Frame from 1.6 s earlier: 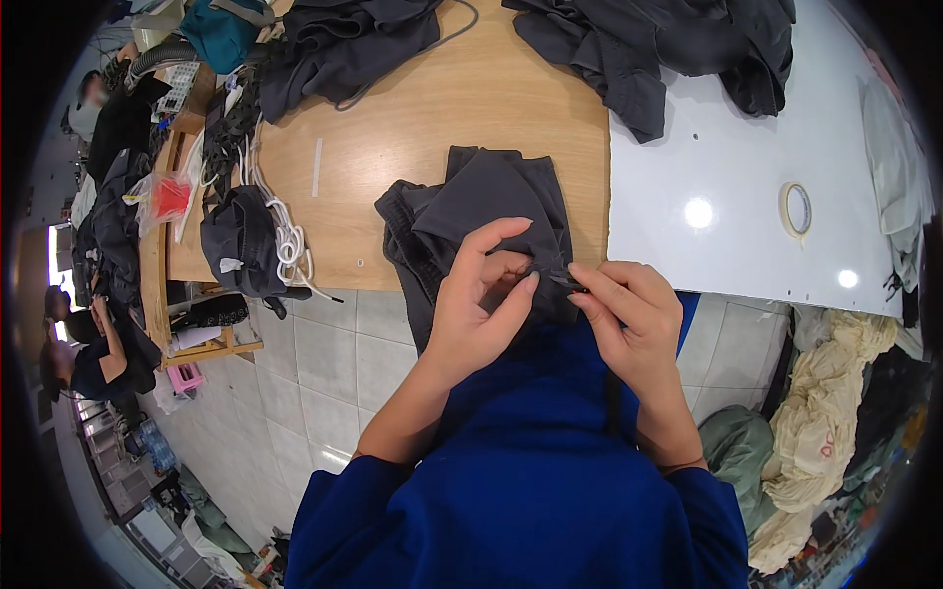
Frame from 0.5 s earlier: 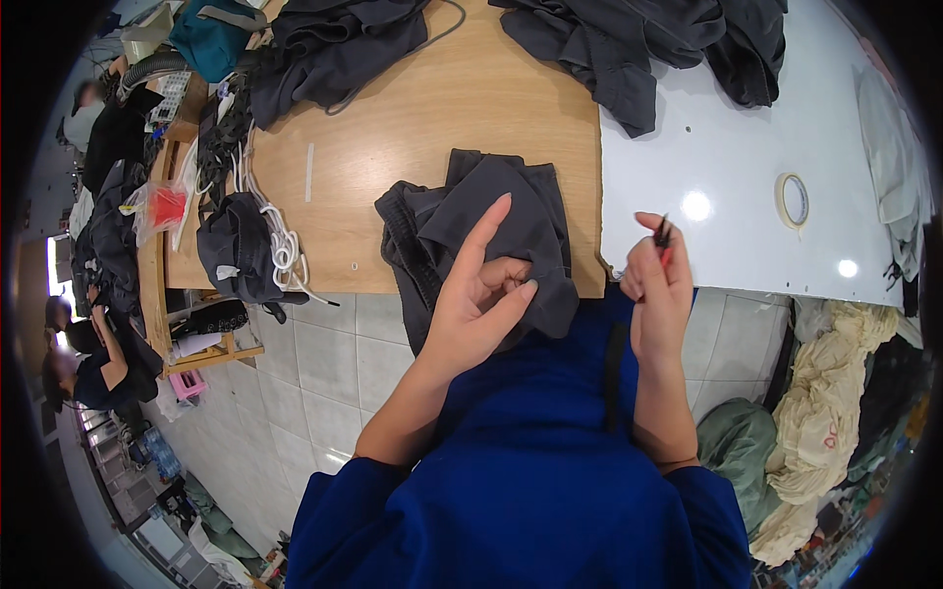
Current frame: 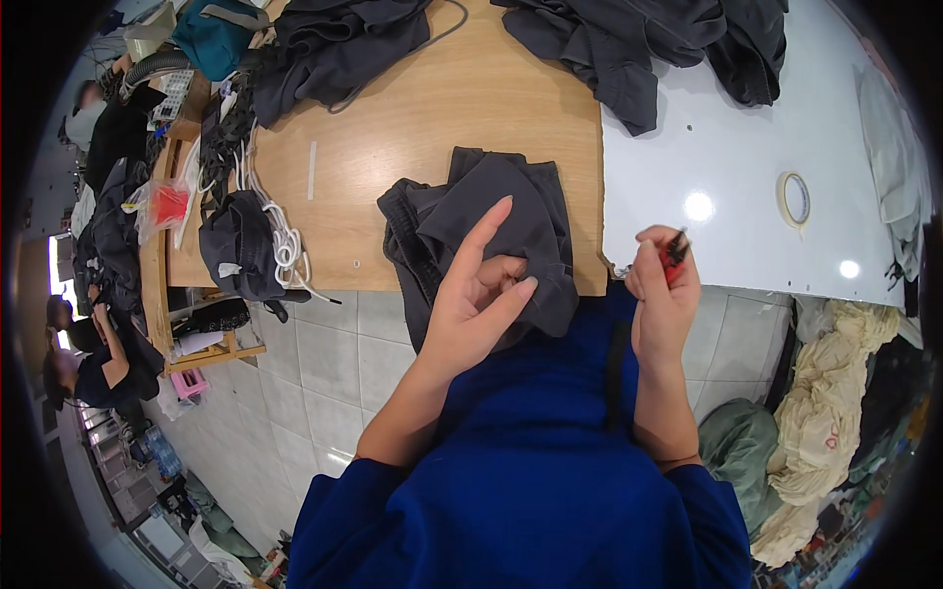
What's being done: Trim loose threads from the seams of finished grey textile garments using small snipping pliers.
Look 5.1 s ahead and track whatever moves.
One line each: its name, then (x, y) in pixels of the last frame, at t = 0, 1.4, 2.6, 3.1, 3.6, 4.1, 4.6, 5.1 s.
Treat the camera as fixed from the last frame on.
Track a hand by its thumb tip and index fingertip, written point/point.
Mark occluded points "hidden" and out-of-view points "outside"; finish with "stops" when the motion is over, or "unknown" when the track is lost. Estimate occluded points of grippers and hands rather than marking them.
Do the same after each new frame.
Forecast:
red thread snips: (670, 261) (577, 293) (603, 287) (584, 293) (621, 282) (633, 278) (591, 288) (590, 289)
left hand: (530, 289)/(503, 205) (533, 289)/(507, 207) (531, 288)/(462, 190) (537, 299)/(472, 197) (527, 300)/(429, 205) (528, 303)/(437, 203) (529, 302)/(442, 199) (533, 306)/(451, 196)
right hand: (639, 249)/(637, 230) (573, 301)/(577, 275) (581, 302)/(596, 255) (570, 307)/(578, 267) (591, 293)/(597, 251) (612, 276)/(622, 252) (576, 307)/(585, 255) (581, 302)/(585, 266)

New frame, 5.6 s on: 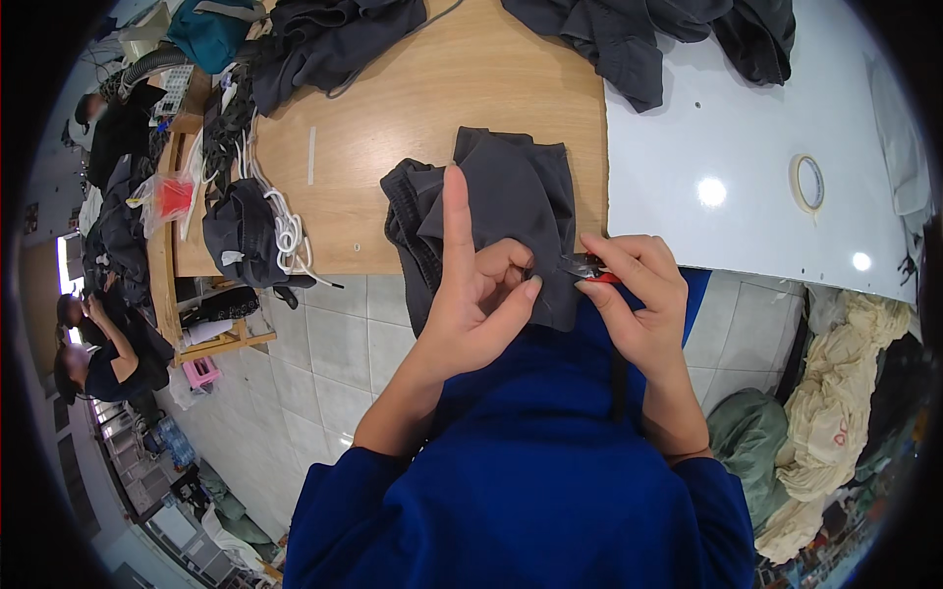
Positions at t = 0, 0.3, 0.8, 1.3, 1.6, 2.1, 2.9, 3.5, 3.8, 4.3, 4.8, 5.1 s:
dark grey shorts: (483, 216) (483, 216) (480, 217) (484, 215) (484, 218) (504, 237) (374, 161) (469, 220) (466, 212) (467, 208) (459, 206) (458, 207)
red thread snips: (597, 272) (590, 275) (608, 268) (654, 274) (603, 254) (613, 242) (680, 282) (674, 262) (651, 253) (633, 302) (646, 315) (630, 284)
left hand: (528, 286)/(442, 175) (528, 288)/(446, 175) (522, 287)/(450, 174) (526, 280)/(469, 174) (536, 269)/(529, 199) (540, 267)/(544, 265) (194, 258)/(202, 193) (507, 253)/(523, 227) (527, 258)/(527, 201) (528, 264)/(530, 200) (515, 257)/(508, 185) (522, 267)/(512, 188)
right hand: (581, 287)/(588, 242) (578, 289)/(582, 247) (583, 282)/(590, 240) (601, 257)/(609, 237) (575, 262)/(575, 239) (596, 241)/(589, 233) (634, 256)/(652, 262) (631, 253)/(614, 254) (610, 233)/(615, 221) (568, 275)/(577, 253) (599, 375)/(645, 270) (598, 304)/(624, 264)

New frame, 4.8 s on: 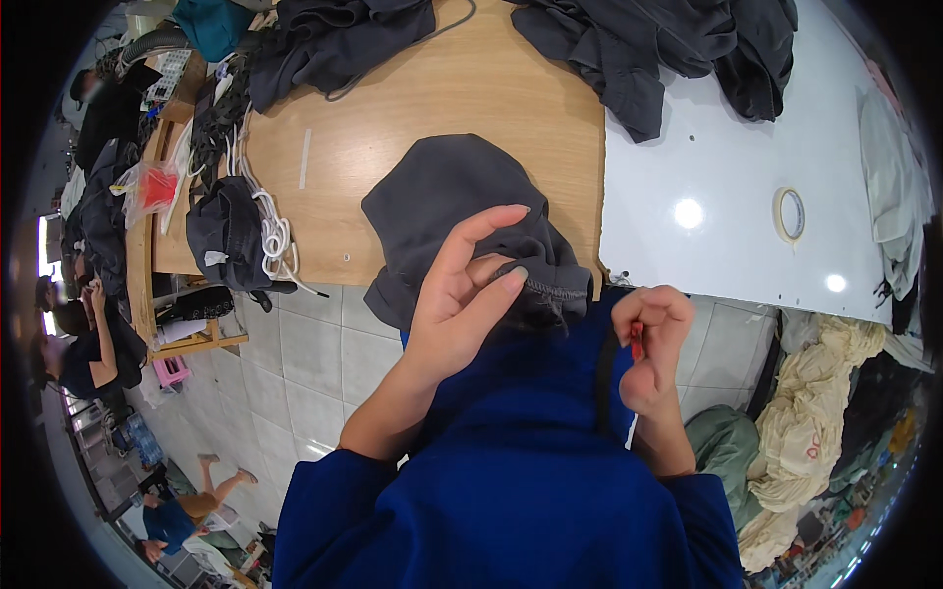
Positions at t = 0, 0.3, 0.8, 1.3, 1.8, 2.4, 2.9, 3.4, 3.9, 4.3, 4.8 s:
dark grey shorts: (466, 227) (466, 228) (465, 230) (464, 232) (466, 234) (472, 232) (472, 233) (475, 229) (494, 228) (535, 232) (535, 232)
red thread snips: (638, 339) (624, 310) (611, 319) (610, 321) (603, 322) (596, 332) (628, 302) (622, 271) (675, 301) (690, 285) (620, 286)
left hand: (518, 281)/(515, 209) (525, 290)/(520, 213) (535, 300)/(530, 215) (528, 297)/(520, 213) (539, 299)/(530, 219) (543, 290)/(528, 213) (541, 292)/(511, 199) (502, 257)/(454, 166) (487, 275)/(500, 267) (390, 230)/(365, 196) (460, 267)/(460, 264)
right hand: (594, 394)/(638, 296) (593, 327)/(620, 291) (585, 332)/(603, 297) (589, 336)/(609, 303) (589, 330)/(608, 300) (574, 311)/(588, 287) (587, 299)/(590, 249) (579, 269)/(573, 236) (653, 266)/(658, 253) (699, 256)/(689, 233) (596, 278)/(586, 254)

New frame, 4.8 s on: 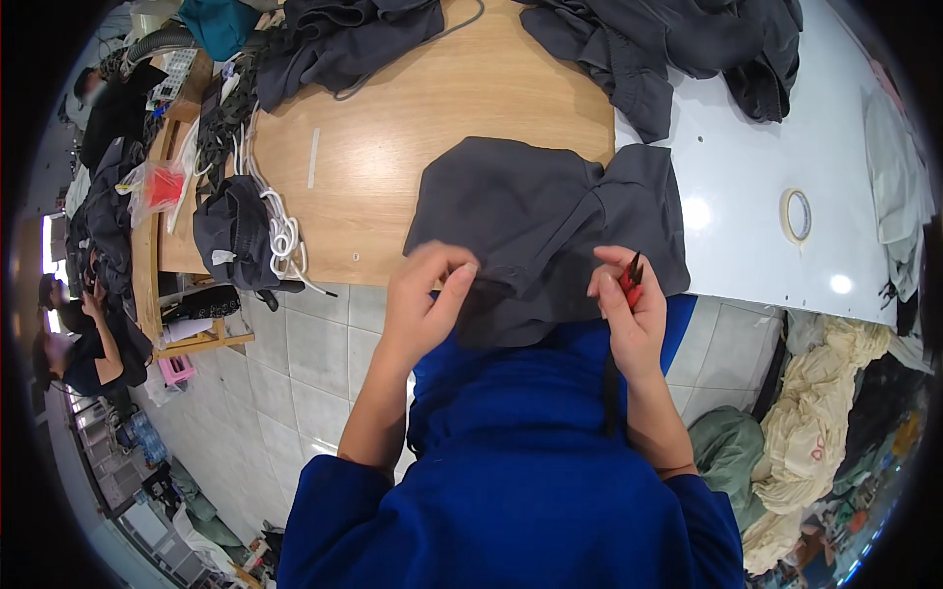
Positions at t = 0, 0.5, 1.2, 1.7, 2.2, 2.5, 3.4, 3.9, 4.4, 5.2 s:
dark grey shorts: (545, 233) (545, 231) (566, 231) (571, 232) (576, 231) (576, 231) (572, 233) (581, 238) stops
red thread snips: (631, 287) (603, 282) (606, 305) (609, 308) (609, 301) (606, 304) (615, 309) (563, 413) (565, 382) (631, 344)
left hand: (471, 267)/(471, 264) (488, 241)/(474, 264) (537, 266)/(510, 196) (556, 284)/(495, 190) (557, 284)/(494, 192) (559, 289)/(497, 192) (551, 289)/(488, 195) (479, 241)/(498, 192) (513, 264)/(517, 196) (531, 267)/(534, 201)
right hand: (607, 279)/(598, 255) (600, 294)/(595, 259) (584, 308)/(598, 271) (586, 296)/(606, 263) (591, 295)/(608, 269) (588, 298)/(605, 269) (584, 307)/(603, 275) (535, 391)/(541, 371) (553, 349)/(549, 336) (568, 364)/(607, 295)

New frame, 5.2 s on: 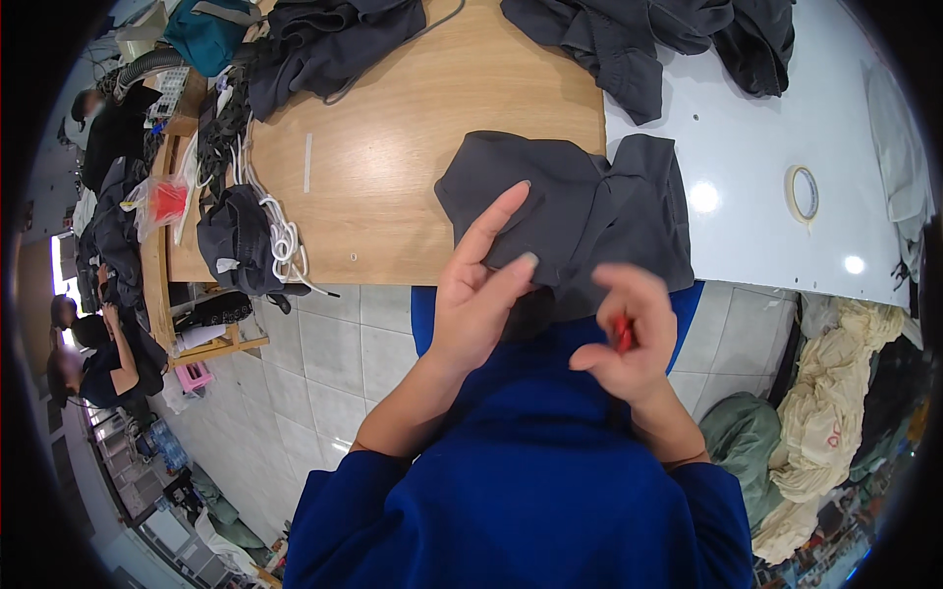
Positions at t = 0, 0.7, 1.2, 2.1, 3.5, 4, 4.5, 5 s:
dark grey shorts: (567, 227) (565, 225) (566, 227) (556, 242) (572, 245) stops
red thread snips: (623, 333) (594, 291) (631, 311) (624, 272) (657, 292) (631, 276) (613, 283) (614, 280)
left hand: (516, 258)/(518, 190) (537, 287)/(470, 180) (531, 288)/(492, 190) (512, 277)/(516, 287) (567, 294)/(582, 275) (555, 269)/(554, 245) (559, 283)/(569, 268) (560, 285)/(562, 265)
right hand: (558, 356)/(596, 283) (585, 304)/(600, 266) (557, 331)/(607, 266) (588, 283)/(607, 267) (611, 288)/(620, 278) (639, 281)/(630, 256) (594, 291)/(599, 264) (607, 287)/(611, 266)

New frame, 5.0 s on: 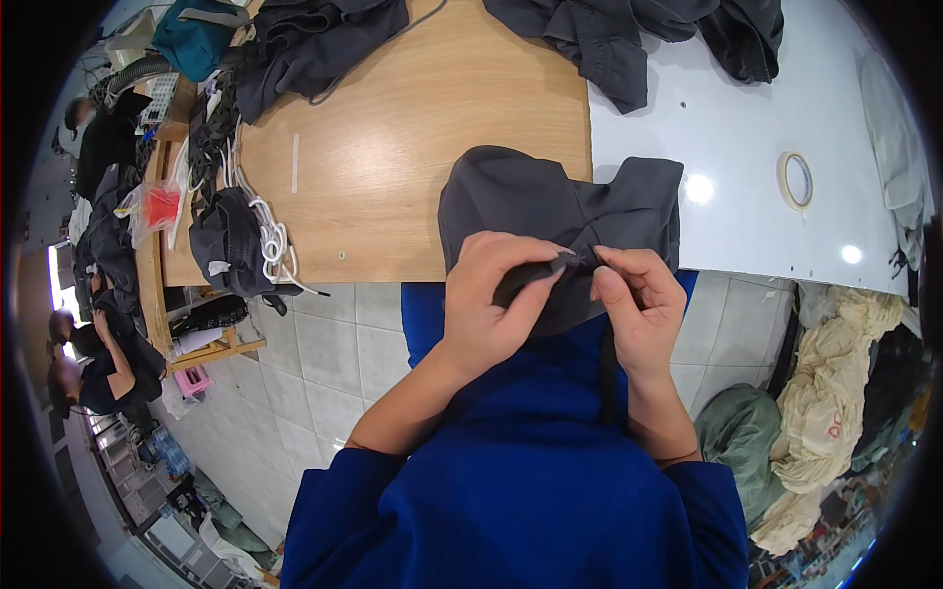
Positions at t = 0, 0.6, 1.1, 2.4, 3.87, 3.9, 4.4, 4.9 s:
red thread snips: (601, 271) (600, 289) (597, 293) (615, 271) (695, 255) (692, 259) (592, 306) (589, 302)
left hand: (545, 277)/(546, 256) (533, 266)/(524, 221) (540, 266)/(531, 213) (518, 244)/(510, 195) (499, 265)/(498, 259) (505, 275)/(502, 266) (498, 289)/(491, 284) (513, 296)/(505, 287)
right hand: (594, 278)/(598, 256) (572, 303)/(580, 264) (565, 294)/(572, 259) (560, 287)/(593, 224) (695, 222)/(691, 201) (690, 226)/(685, 204) (572, 313)/(578, 271) (563, 303)/(573, 282)

